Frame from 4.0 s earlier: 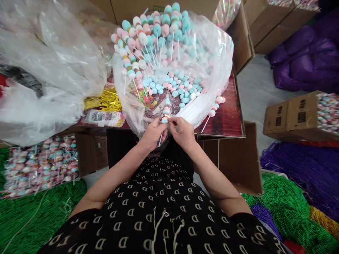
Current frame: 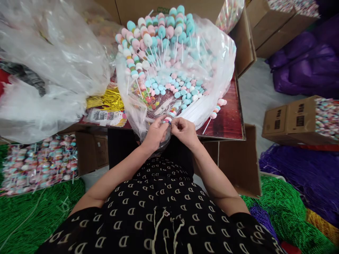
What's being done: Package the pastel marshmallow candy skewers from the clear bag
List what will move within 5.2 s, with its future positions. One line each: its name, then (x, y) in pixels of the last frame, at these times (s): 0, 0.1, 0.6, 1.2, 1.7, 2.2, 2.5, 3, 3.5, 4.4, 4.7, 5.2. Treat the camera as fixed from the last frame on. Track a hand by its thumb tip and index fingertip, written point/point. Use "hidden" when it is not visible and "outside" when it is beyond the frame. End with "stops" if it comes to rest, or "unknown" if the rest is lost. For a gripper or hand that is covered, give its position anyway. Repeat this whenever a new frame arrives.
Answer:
marshmallow skewer in clear printed wrapper: (172, 114) (172, 114) (169, 105) (174, 100) (152, 104) (165, 102) (161, 101) (157, 108) (158, 108) (155, 103) (154, 105) (157, 101)
right hand: (173, 127)/(172, 127) (174, 125)/(173, 125) (178, 123)/(174, 122) (166, 128)/(162, 131) (167, 129)/(162, 129) (171, 123)/(166, 121) (170, 125)/(165, 121) (172, 122)/(167, 120) (174, 123)/(168, 118) (170, 127)/(167, 117) (172, 126)/(166, 118) (170, 128)/(163, 121)

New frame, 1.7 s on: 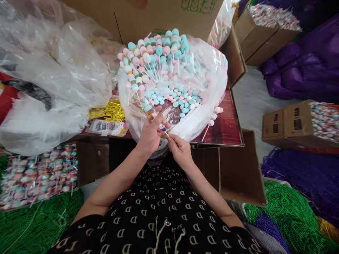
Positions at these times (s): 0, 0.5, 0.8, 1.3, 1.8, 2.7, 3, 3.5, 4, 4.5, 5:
marshmallow skewer in clear printed wrapper: (152, 115) (164, 113) (160, 111) (156, 118) (157, 118) (154, 114) (154, 115) (156, 112) (160, 119) (152, 126) (130, 114)
left hand: (164, 111)/(163, 107) (172, 130)/(164, 126) (165, 127)/(161, 129) (167, 134)/(164, 141) (169, 136)/(166, 142) (165, 124)/(162, 132) (167, 126)/(165, 133) (165, 117)/(171, 127) (170, 131)/(165, 143) (161, 130)/(161, 132) (132, 126)/(133, 133)
right hand: (167, 138)/(161, 137) (171, 132)/(165, 130) (169, 134)/(165, 130) (171, 131)/(167, 129) (173, 132)/(168, 127) (170, 136)/(166, 126) (171, 135)/(165, 127) (170, 137)/(163, 130) (180, 125)/(169, 119) (151, 125)/(153, 120) (125, 115)/(124, 112)

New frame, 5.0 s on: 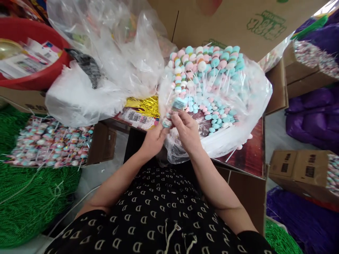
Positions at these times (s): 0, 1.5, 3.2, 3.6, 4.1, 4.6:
marshmallow skewer in clear printed wrapper: (172, 115) (167, 111) (192, 118) (192, 116) (196, 139) (187, 148)
left hand: (171, 127)/(166, 133) (170, 124)/(165, 135) (182, 127)/(177, 132) (187, 130)/(184, 135) (193, 129)/(201, 138) (187, 113)/(192, 139)
right hand: (171, 115)/(167, 111) (170, 126)/(168, 129) (186, 132)/(183, 136) (187, 130)/(184, 133) (205, 126)/(205, 129) (198, 134)/(198, 137)

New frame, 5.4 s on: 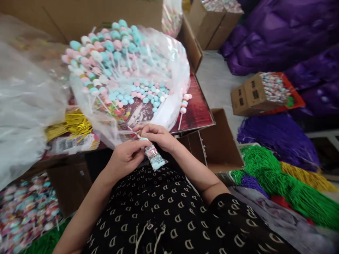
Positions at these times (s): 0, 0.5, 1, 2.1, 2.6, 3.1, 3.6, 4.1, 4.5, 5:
marshmallow skewer in clear printed wrapper: (152, 155) (208, 143) hidden hidden hidden hidden hidden hidden hidden hidden
clear printed candy wrapper: hidden hidden (74, 145) (78, 143) (122, 126) (135, 127) (135, 129) (138, 128) (143, 130) (146, 124)
left hand: (143, 149)/(151, 146) (159, 147)/(168, 138) (97, 141)/(101, 139) (78, 132)/(81, 134) (116, 125)/(123, 120) (132, 127)/(127, 133) (132, 125)/(127, 139) (134, 128)/(133, 139) (135, 124)/(135, 131) (141, 122)/(138, 126)
right hand: (141, 135)/(144, 137) (212, 133)/(211, 133) (226, 125)/(232, 126) (143, 136)/(138, 138) (125, 121)/(135, 125) (140, 119)/(147, 124) (138, 125)/(143, 127) (143, 123)/(146, 121) (150, 117)/(158, 133) (177, 114)/(174, 120)

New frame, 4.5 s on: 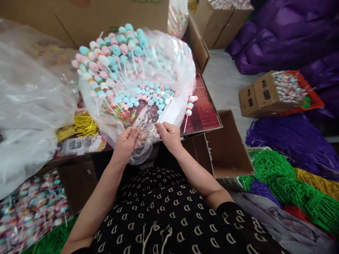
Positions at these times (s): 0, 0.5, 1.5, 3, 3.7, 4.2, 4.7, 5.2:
pastel marshmallow skewer: (190, 106) (190, 106) (194, 105) (176, 133) (171, 134) (170, 128) (167, 133) (164, 134)
clear printed candy wrapper: (148, 133) (151, 127) (137, 129) (144, 135) (143, 137) (146, 133) (144, 134) (141, 133)
left hand: (140, 127)/(140, 134) (146, 125)/(143, 129) (130, 123)/(131, 128) (142, 132)/(140, 136) (141, 134)/(142, 135) (140, 132)/(143, 132) (138, 131)/(141, 131) (137, 133)/(137, 120)
right hand: (155, 121)/(163, 136) (182, 117)/(180, 122) (204, 120)/(202, 123) (198, 131)/(196, 135) (191, 135)/(192, 138) (190, 133)/(187, 134) (185, 135)/(182, 136) (182, 136)/(180, 139)

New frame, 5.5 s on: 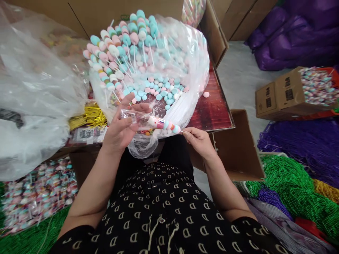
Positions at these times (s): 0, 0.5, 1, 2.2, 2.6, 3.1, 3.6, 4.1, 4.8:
pastel marshmallow skewer: (165, 125) (152, 124) (150, 124) (148, 116) (149, 124) (148, 124) (146, 123) (148, 121) (148, 125)
clear printed candy wrapper: (140, 118) (119, 108) (121, 107) (126, 98) (124, 106) (124, 105) (123, 105) (127, 104) (125, 108)
left hand: (134, 117)/(136, 96) (135, 106)/(136, 94) (142, 107)/(144, 104) (135, 119)/(137, 100) (135, 104)/(138, 108) (143, 111)/(143, 109) (133, 110)/(140, 107) (156, 122)/(156, 116) (145, 112)/(147, 115)
right hand: (183, 132)/(180, 136) (171, 135)/(168, 136) (168, 137)/(163, 142) (164, 135)/(159, 135) (166, 137)/(162, 136) (164, 137)/(160, 142) (162, 136)/(158, 137) stops

